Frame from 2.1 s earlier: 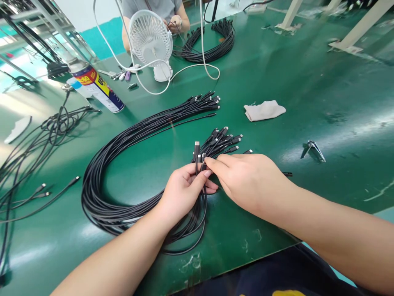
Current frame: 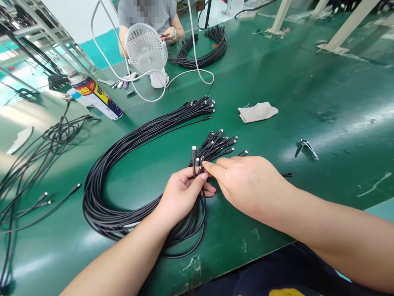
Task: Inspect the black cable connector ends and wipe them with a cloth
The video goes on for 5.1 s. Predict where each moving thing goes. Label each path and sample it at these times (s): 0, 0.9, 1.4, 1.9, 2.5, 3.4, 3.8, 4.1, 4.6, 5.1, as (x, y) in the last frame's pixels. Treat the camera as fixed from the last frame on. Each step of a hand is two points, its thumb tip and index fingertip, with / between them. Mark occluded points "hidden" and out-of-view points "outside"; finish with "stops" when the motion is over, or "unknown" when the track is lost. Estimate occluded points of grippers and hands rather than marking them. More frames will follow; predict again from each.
thin black tweezers: (252, 169) (249, 168) (219, 164) (220, 161) (228, 147) (226, 161) (227, 161) (226, 163) (225, 163) (218, 158)
left hand: (213, 173)/(213, 175) (214, 173)/(213, 173) (214, 174)/(212, 179) (212, 173)/(211, 179) (212, 174)/(215, 176) (206, 173)/(212, 184) (207, 174)/(215, 184) (211, 180)/(216, 183) (213, 179)/(214, 183) (207, 172)/(209, 179)
right hand: (219, 179)/(205, 166) (217, 173)/(207, 167) (206, 165)/(207, 174) (209, 164)/(205, 168) (215, 149)/(208, 148) (204, 167)/(198, 171) (204, 168)/(200, 172) (206, 168)/(201, 173) (203, 168)/(206, 175) (206, 161)/(206, 162)

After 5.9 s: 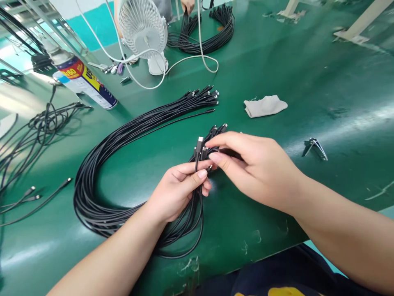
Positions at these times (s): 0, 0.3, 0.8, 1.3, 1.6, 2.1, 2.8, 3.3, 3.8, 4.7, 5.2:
bundle of black cables: (84, 183) (76, 191) (69, 195) (73, 194) (78, 189) (88, 182) (85, 185) (90, 181) (89, 182) (88, 183) (81, 188)
thin black tweezers: (232, 154) (236, 148) (240, 169) (227, 151) (233, 153) (243, 157) (256, 162) (264, 159) (261, 161) hidden hidden
left hand: (209, 172)/(214, 166) (217, 183)/(221, 174) (208, 165)/(221, 178) (210, 171)/(216, 176) (208, 169)/(216, 174) (211, 170)/(215, 178) (212, 170)/(214, 180) (212, 169)/(214, 178) (212, 167)/(214, 179) (216, 174)/(217, 183) (221, 178)/(211, 180)
right hand: (215, 156)/(208, 154) (210, 150)/(207, 146) (206, 163)/(216, 167) (206, 157)/(205, 166) (224, 164)/(211, 167) (225, 167)/(213, 165) (225, 166)/(209, 161) (226, 164)/(207, 156) (225, 165)/(208, 159) (212, 167)/(211, 170) (218, 147)/(217, 153)

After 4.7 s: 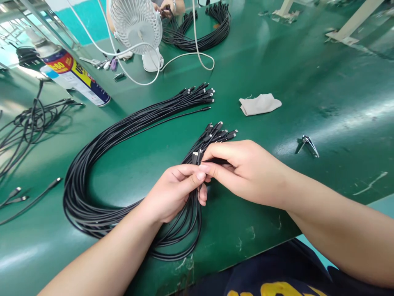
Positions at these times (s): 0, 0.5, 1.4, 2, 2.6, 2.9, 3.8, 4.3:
bundle of black cables: (74, 183) (65, 188) (65, 190) (66, 189) (68, 186) (68, 187) (64, 189) (62, 191)
thin black tweezers: hidden hidden (245, 164) (249, 162) (254, 161) (218, 161) stops
left hand: (210, 172)/(211, 181) (215, 175)/(205, 178) (209, 171)/(193, 177) (209, 172)/(193, 178) (208, 171)/(192, 177) (209, 172)/(195, 177) stops
right hand: (206, 165)/(205, 168) (212, 144)/(212, 151) (211, 166)/(203, 163) (215, 166)/(202, 161) (219, 166)/(201, 156) (206, 163)/(198, 163) (206, 161)/(198, 163) (208, 159)/(200, 160)

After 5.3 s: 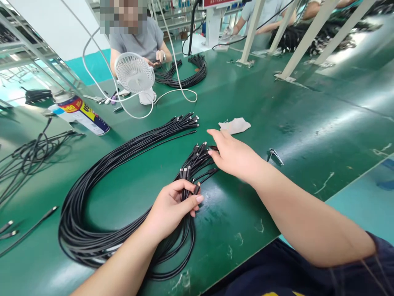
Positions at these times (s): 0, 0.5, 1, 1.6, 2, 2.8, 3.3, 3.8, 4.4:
bundle of black cables: (73, 210) (62, 217) (57, 220) (62, 216) (69, 213) (68, 215) (73, 212) (75, 211) (76, 212)
light grey cloth: (235, 126) (226, 128) (205, 127) (185, 186) (190, 187) (189, 184) (192, 169) (195, 185) (193, 169)
left hand: (205, 195)/(196, 194) (208, 200)/(198, 196) (203, 195)/(192, 194) (197, 189)/(189, 189) (196, 190)/(188, 192) (196, 186)/(195, 192) (195, 181)/(196, 189) stops
right hand: (212, 149)/(206, 132) (224, 133)/(230, 129) (214, 127)/(207, 127) (187, 185)/(185, 181) (187, 175)/(194, 182) (188, 182)/(197, 182) (193, 161)/(196, 170) (186, 178)/(194, 180) (192, 159)/(198, 169)

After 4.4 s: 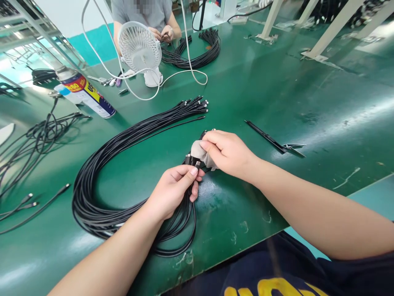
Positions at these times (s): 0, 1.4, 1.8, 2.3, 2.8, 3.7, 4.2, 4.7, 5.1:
bundle of black cables: (83, 189) (70, 189) (69, 191) (72, 190) (71, 191) (70, 193) (73, 192) (70, 193) (69, 193)
light grey cloth: (201, 154) (200, 163) (205, 155) (203, 171) (206, 171) (198, 164) (198, 168) stops
left hand: (202, 167)/(204, 177) (202, 168)/(200, 177) (211, 180)/(200, 180) (211, 188)/(206, 186) (198, 167)/(194, 170) (201, 168)/(196, 176) (204, 171)/(199, 179) stops
right hand: (200, 144)/(206, 155) (201, 154)/(204, 164) (202, 141)/(208, 153) (193, 167)/(200, 173) (198, 161)/(210, 168) (202, 163)/(200, 170) (200, 169)/(202, 172) (197, 170)/(199, 168) (198, 168)/(197, 164)

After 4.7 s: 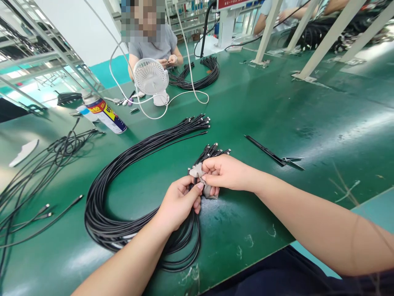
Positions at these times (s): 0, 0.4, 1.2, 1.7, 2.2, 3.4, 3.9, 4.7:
light grey cloth: (203, 178) (202, 179) (208, 174) (204, 178) (204, 179) (210, 172) (212, 180) (202, 172)
right hand: (202, 182)/(204, 180) (203, 180)/(202, 176) (208, 175)/(206, 171) (200, 177)/(209, 179) (201, 174)/(204, 180) (202, 163)/(205, 169) (205, 187)/(204, 181) (199, 180)/(208, 165)

